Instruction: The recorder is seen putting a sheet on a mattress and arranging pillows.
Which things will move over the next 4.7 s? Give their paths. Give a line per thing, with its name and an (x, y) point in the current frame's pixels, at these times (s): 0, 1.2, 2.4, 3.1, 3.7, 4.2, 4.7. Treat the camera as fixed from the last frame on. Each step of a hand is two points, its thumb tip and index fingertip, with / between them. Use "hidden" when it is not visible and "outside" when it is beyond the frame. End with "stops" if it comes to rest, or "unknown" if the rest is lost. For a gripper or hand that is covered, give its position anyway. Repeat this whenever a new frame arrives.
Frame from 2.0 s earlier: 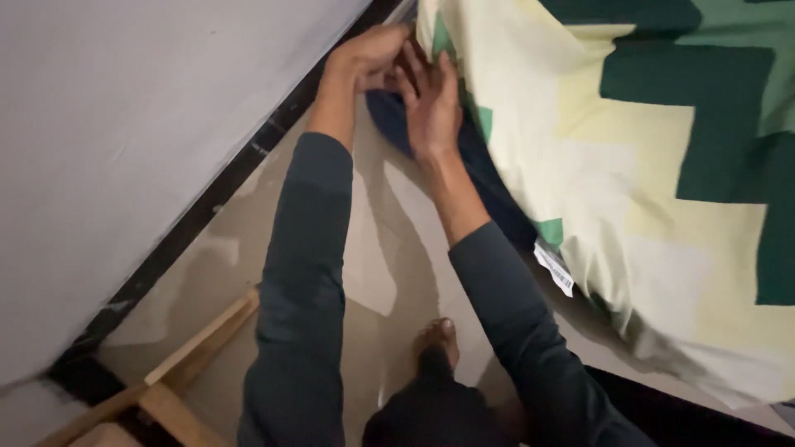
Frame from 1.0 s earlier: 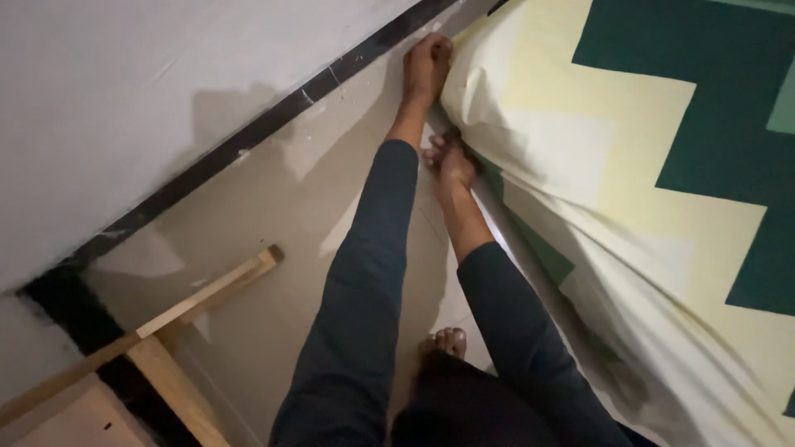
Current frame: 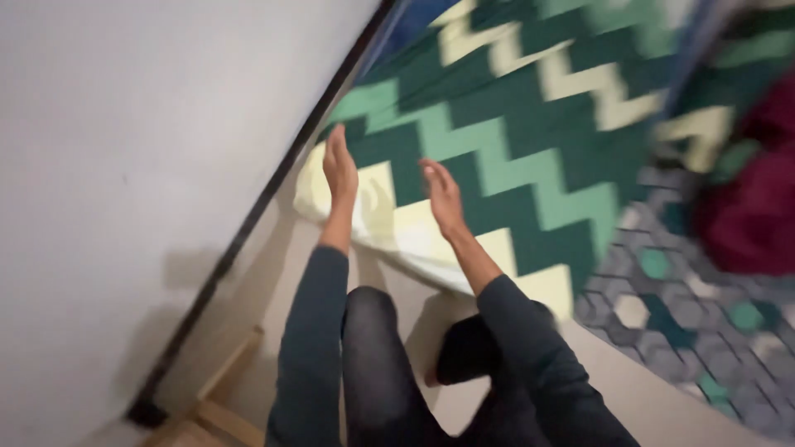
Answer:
left hand: (336, 135)/(339, 127) outside outside outside outside outside outside
right hand: (428, 170)/(420, 162) outside outside outside outside outside outside

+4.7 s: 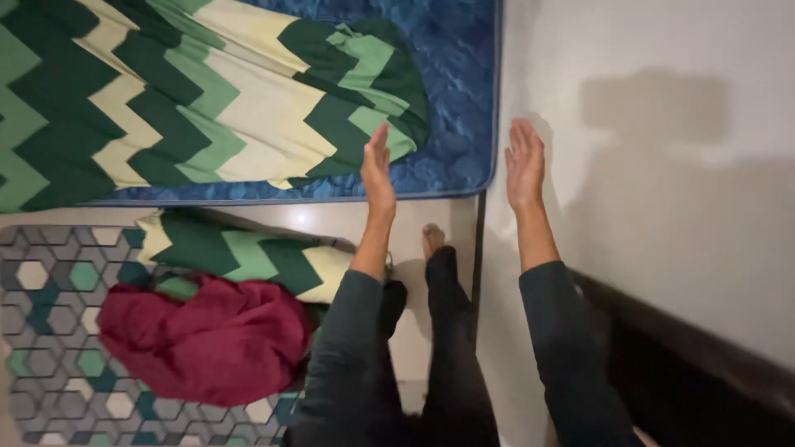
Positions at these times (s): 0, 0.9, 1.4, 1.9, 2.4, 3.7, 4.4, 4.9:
green and cream zigzag fitted sheet: (186, 99) (186, 99) (186, 99) (186, 99) (186, 99) (292, 105) (302, 127) (341, 155)
blue quilted mattress: (273, 99) (371, 128) (386, 147) (343, 167) (390, 149) stops
left hand: (363, 147)/(379, 125) (399, 103)/(409, 88) (422, 114)/(434, 97) (358, 137)/(361, 116) (303, 173)/(301, 152) (310, 158)/(312, 148) (340, 170)/(339, 157) (357, 200)/(359, 184)
right hand: (538, 133)/(522, 117) (503, 103)/(499, 106) (494, 108)/(487, 109) (413, 114)/(407, 113) (351, 105)/(346, 100) (339, 133)/(329, 132) (370, 136)/(352, 140) (400, 161)/(387, 161)

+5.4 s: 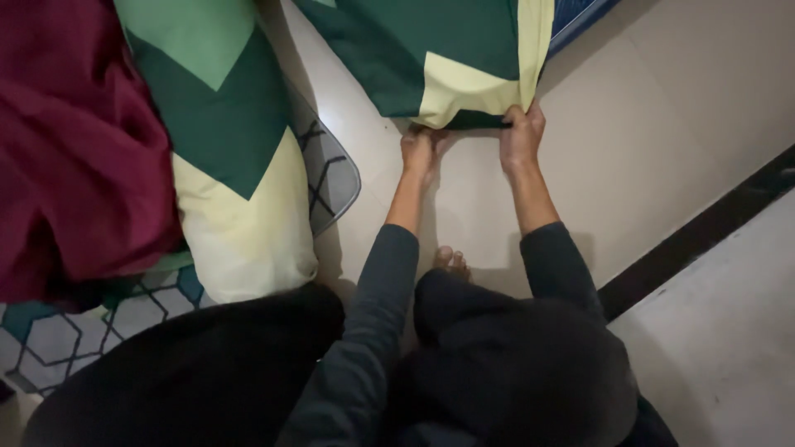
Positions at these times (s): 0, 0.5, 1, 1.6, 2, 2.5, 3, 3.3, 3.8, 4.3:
green and cream zigzag fitted sheet: (429, 56) (439, 41) (428, 28) outside outside outside outside outside outside outside
left hand: (428, 125)/(432, 116) (462, 124)/(460, 131) (465, 120)/(462, 115) (517, 67)/(535, 85) outside unknown
right hand: (508, 114)/(513, 82) (527, 73)/(531, 56) (534, 70)/(531, 53) (623, 37)/(628, 28) outside unknown

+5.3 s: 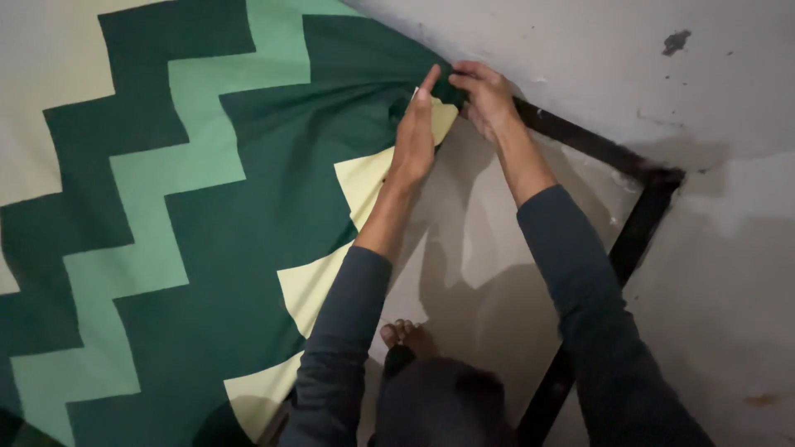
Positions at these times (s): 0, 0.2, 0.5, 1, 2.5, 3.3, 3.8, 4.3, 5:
green and cream zigzag fitted sheet: (186, 199) (196, 190) (184, 179) (192, 190) (195, 193) (189, 182) (172, 190) (183, 178) (179, 194)
left hand: (418, 87)/(436, 64) (419, 86)/(432, 66) (418, 57)/(425, 42) (420, 54)/(429, 41) (414, 76)/(412, 69) (407, 70)/(405, 70) (402, 67)/(402, 56) (407, 65)/(413, 46) (396, 89)/(393, 50)
right hand: (451, 75)/(450, 63) (445, 75)/(447, 62) (439, 68)/(442, 57) (432, 76)/(422, 81) (454, 139)/(436, 136) (450, 118)/(433, 118) (417, 94)/(416, 93) (455, 120)/(439, 122) (437, 126)/(445, 120)

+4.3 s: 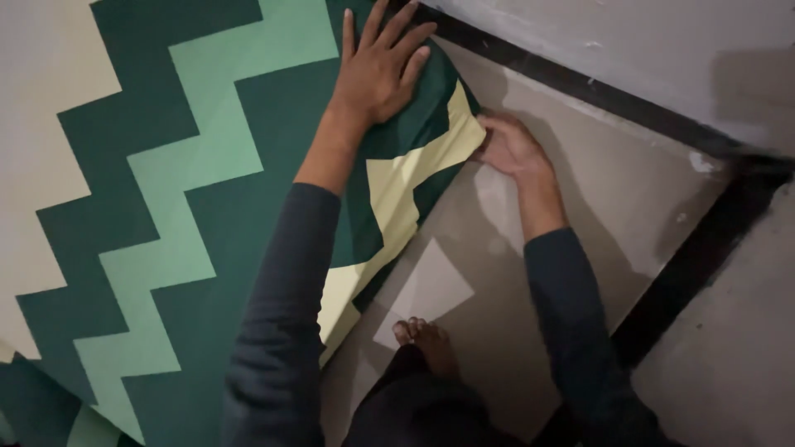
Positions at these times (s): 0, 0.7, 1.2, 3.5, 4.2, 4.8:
green and cream zigzag fitted sheet: (186, 192) (190, 201) (190, 210) (211, 342) stops
left hand: (421, 50)/(430, 23) (407, 83)/(402, 35) (394, 102)/(389, 54) (39, 303)/(29, 265) outside outside/(191, 429)
right hand: (488, 105)/(469, 105) (466, 112)/(477, 101) (486, 101)/(462, 101) (205, 330)/(194, 267) outside/(220, 412) (246, 408)/(239, 375)

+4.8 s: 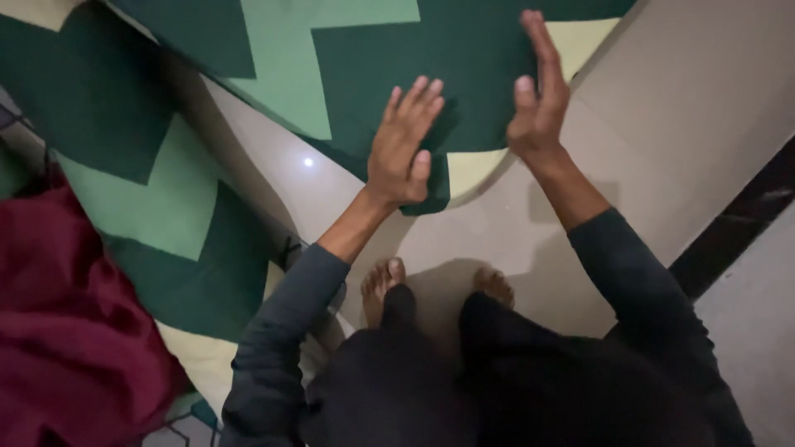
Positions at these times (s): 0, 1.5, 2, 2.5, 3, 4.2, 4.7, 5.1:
green and cream zigzag fitted sheet: (360, 68) (360, 68) (371, 111) outside stops
left hand: (424, 144)/(437, 95) (367, 186)/(385, 186) (399, 201)/(402, 202) (361, 200)/(358, 190) unknown
right hand: (522, 74)/(533, 16) (485, 188)/(488, 179) (443, 209)/(443, 208) (489, 208)/(488, 205) unknown

